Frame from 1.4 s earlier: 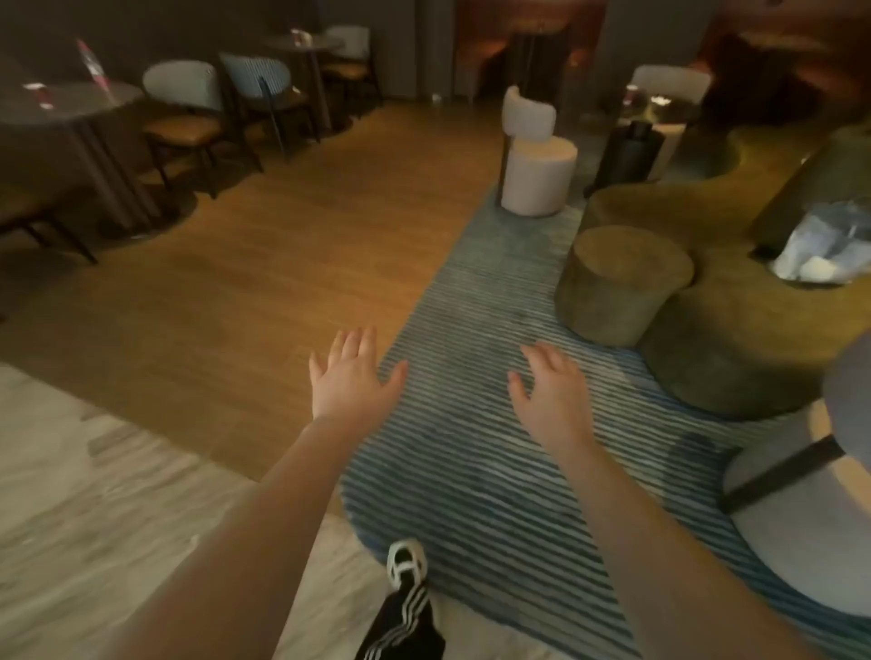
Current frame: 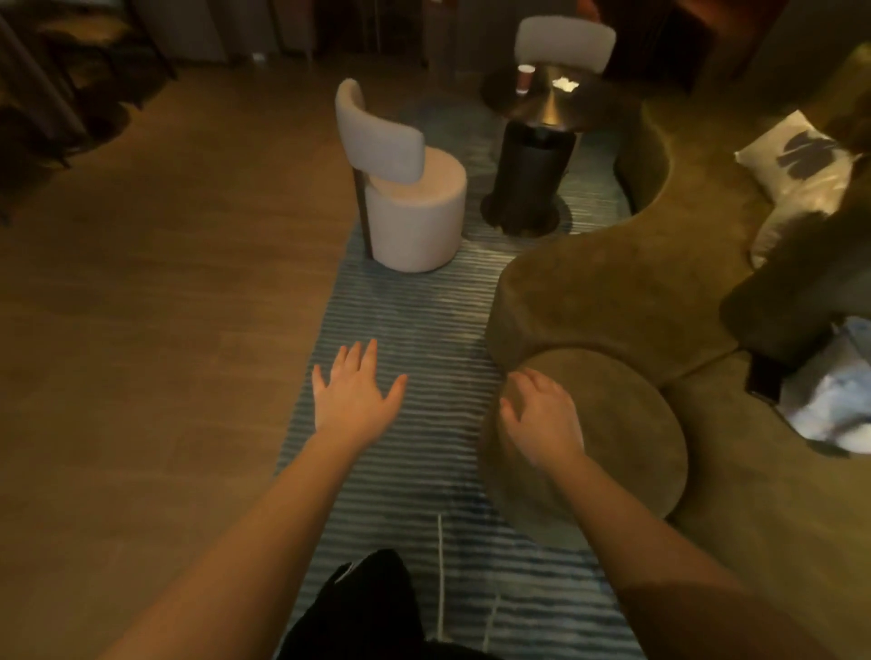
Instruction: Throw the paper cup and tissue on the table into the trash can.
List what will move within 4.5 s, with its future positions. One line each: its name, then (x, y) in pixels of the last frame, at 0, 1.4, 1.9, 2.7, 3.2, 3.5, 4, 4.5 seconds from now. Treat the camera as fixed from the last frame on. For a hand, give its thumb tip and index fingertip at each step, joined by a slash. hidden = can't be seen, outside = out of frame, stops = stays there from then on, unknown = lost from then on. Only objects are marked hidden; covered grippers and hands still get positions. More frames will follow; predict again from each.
red paper cup: (524, 79) (524, 79) (524, 79) (529, 73) (547, 62) (585, 52) (619, 99) (567, 181)
crumpled white tissue: (565, 84) (565, 84) (565, 84) (559, 86) (577, 83) (609, 79) (607, 130) (518, 192)
left hand: (400, 372)/(371, 338) (515, 52)/(505, 42) (533, 49)/(522, 40) (538, 72)/(529, 59) (555, 60)/(549, 49) (589, 54)/(592, 39) (613, 96)/(635, 89) (551, 169)/(584, 171)
right hand: (505, 398)/(513, 373) (558, 68)/(564, 68) (562, 63)/(567, 64) (557, 81)/(564, 78) (580, 74)/(581, 78) (612, 67)/(615, 73) (609, 115)/(612, 124) (518, 175)/(515, 186)

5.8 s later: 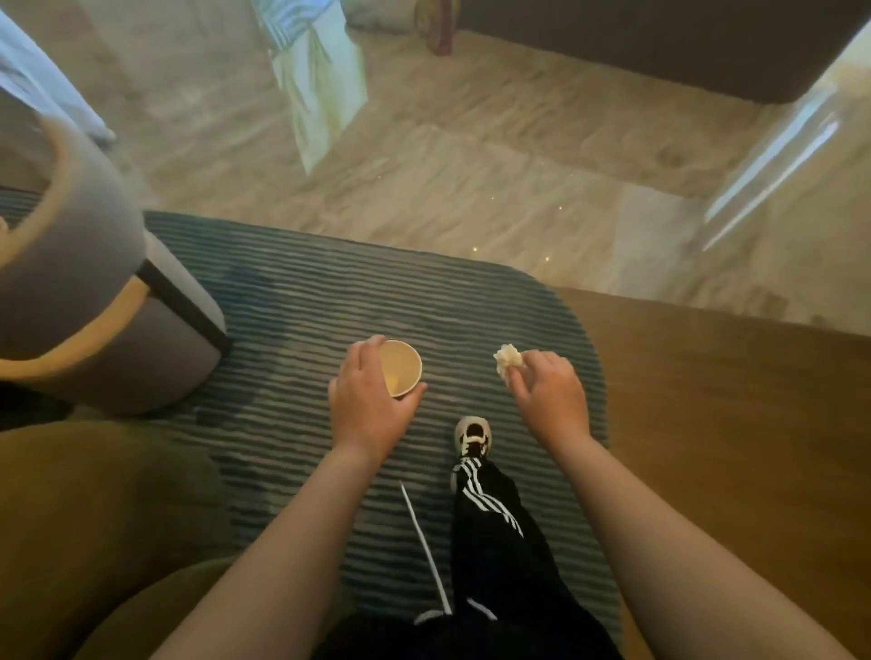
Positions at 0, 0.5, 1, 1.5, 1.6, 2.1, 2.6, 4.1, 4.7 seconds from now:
red paper cup: (397, 369) (343, 117) (234, 36) outside outside outside outside outside outside
crumpled white tissue: (509, 361) (441, 125) (304, 25) outside outside outside hidden outside outside
left hand: (424, 382)/(382, 336) (366, 113)/(326, 92) (252, 31)/(215, 13) outside outside outside outside outside outside
right hand: (511, 368)/(517, 366) (445, 130)/(450, 138) (310, 28)/(318, 37) outside outside outside outside outside outside

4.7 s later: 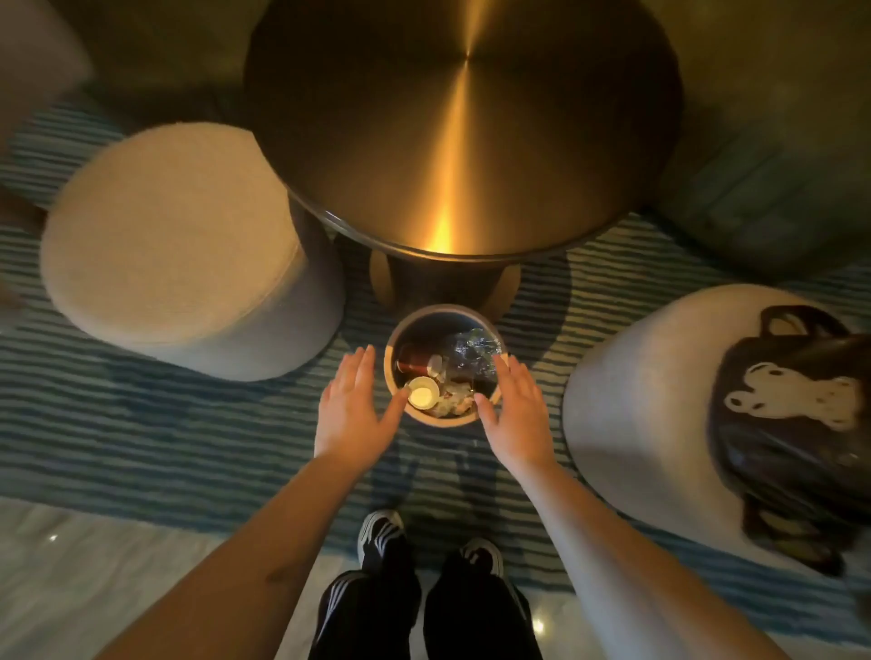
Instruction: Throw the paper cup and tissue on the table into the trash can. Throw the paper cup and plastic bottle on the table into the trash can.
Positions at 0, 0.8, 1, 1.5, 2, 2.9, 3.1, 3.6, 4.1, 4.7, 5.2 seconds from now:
left hand: (405, 385)/(366, 343) outside outside outside outside outside outside outside outside outside outside
right hand: (477, 391)/(497, 352) (125, 558)/(138, 452) outside outside outside outside outside outside outside outside outside

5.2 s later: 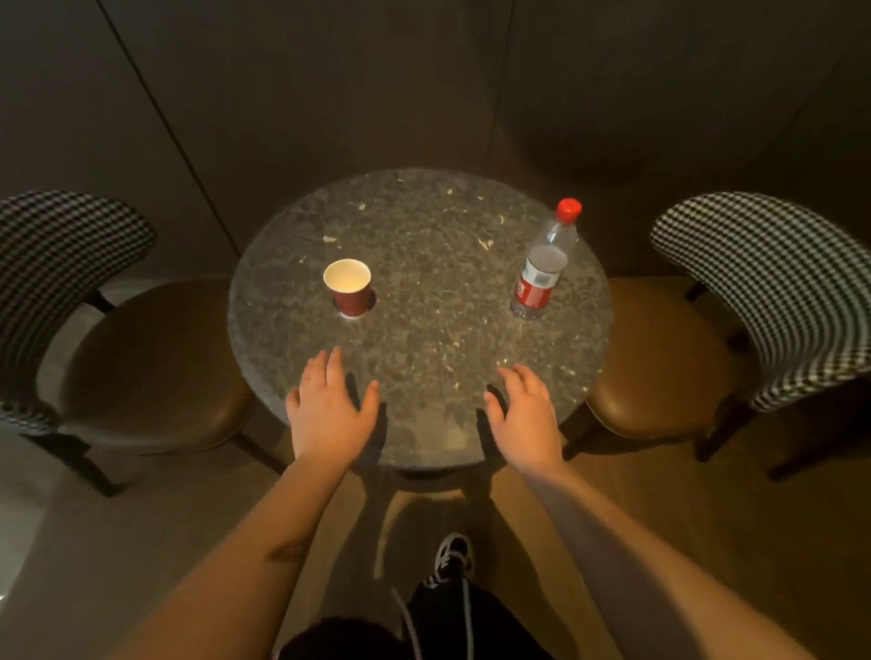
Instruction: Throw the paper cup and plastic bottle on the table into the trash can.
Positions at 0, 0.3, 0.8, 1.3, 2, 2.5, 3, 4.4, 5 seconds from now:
red paper cup: (350, 287) (350, 287) (360, 282) (419, 265) (617, 466) outside hidden hidden hidden
clear plastic bottle with red cap: (544, 263) (544, 263) (544, 263) (558, 271) outside hidden hidden hidden hidden
left hand: (372, 380)/(335, 348) (394, 317)/(333, 287) (387, 287)/(349, 260) (445, 272)/(421, 239) (614, 505)/(646, 446) outside unknown
right hand: (489, 390)/(501, 366) (505, 344)/(515, 327) (526, 286)/(575, 275) (533, 267)/(568, 249) (664, 618)/outside unknown

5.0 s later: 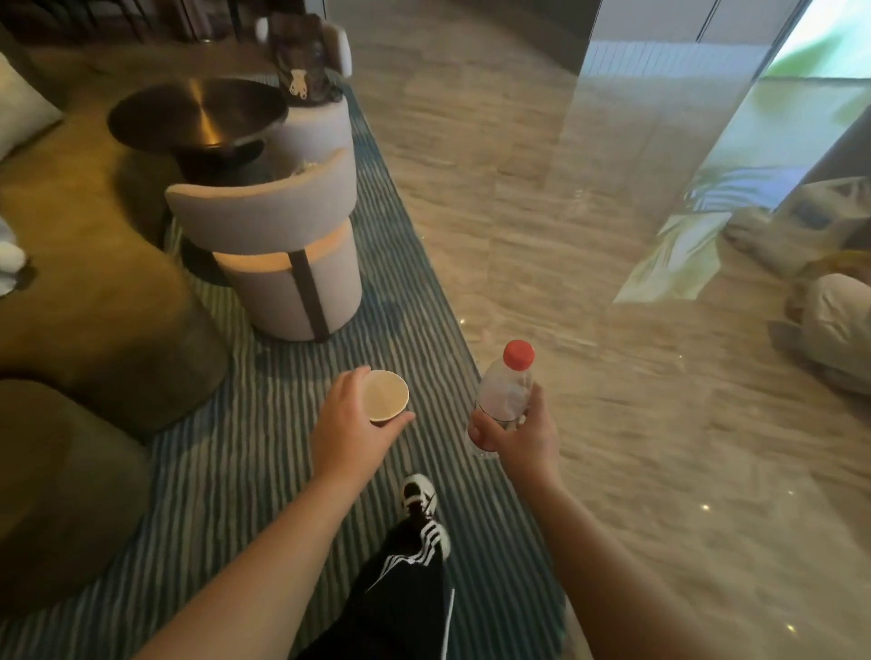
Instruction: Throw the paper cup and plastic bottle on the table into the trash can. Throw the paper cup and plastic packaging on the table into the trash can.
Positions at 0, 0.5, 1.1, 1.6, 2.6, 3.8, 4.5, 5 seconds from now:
red paper cup: (382, 396) (414, 187) (396, 103) (355, 89) (313, 114) hidden hidden hidden
clear plastic bottle with red cap: (502, 397) (490, 179) (455, 92) (394, 67) (308, 106) (315, 69) hidden hidden
left hand: (413, 413)/(372, 371) (434, 195)/(406, 175) (411, 105)/(388, 97) (368, 90)/(345, 85) (315, 111)/(306, 114) (353, 76)/(359, 92) (402, 130)/(416, 149) (356, 213)/(371, 241)
right hand: (473, 412)/(510, 380) (473, 190)/(493, 172) (446, 97)/(456, 86) (391, 76)/(393, 62) (311, 112)/(305, 109) (325, 80)/(313, 87) (347, 126)/(335, 138) (295, 210)/(278, 223)

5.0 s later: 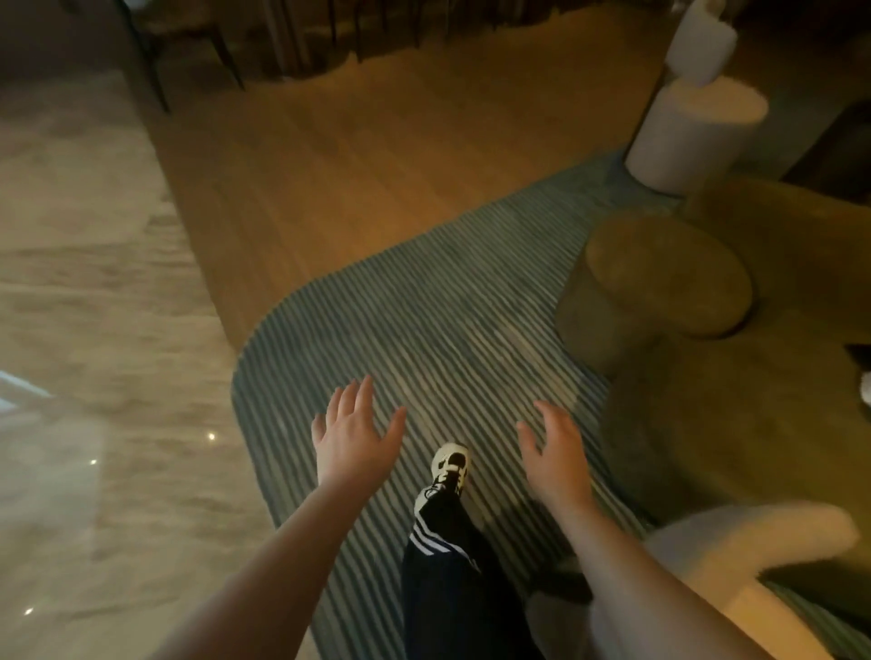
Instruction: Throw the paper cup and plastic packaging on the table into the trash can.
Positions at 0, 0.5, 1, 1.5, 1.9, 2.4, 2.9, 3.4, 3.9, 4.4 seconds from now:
left hand: (401, 405)/(366, 371) (434, 146)/(410, 139) (465, 39)/(450, 35) outside outside outside outside outside outside outside
right hand: (520, 422)/(533, 399) (515, 154)/(524, 154) (516, 47)/(524, 51) outside/(552, 2) outside outside outside outside outside outside

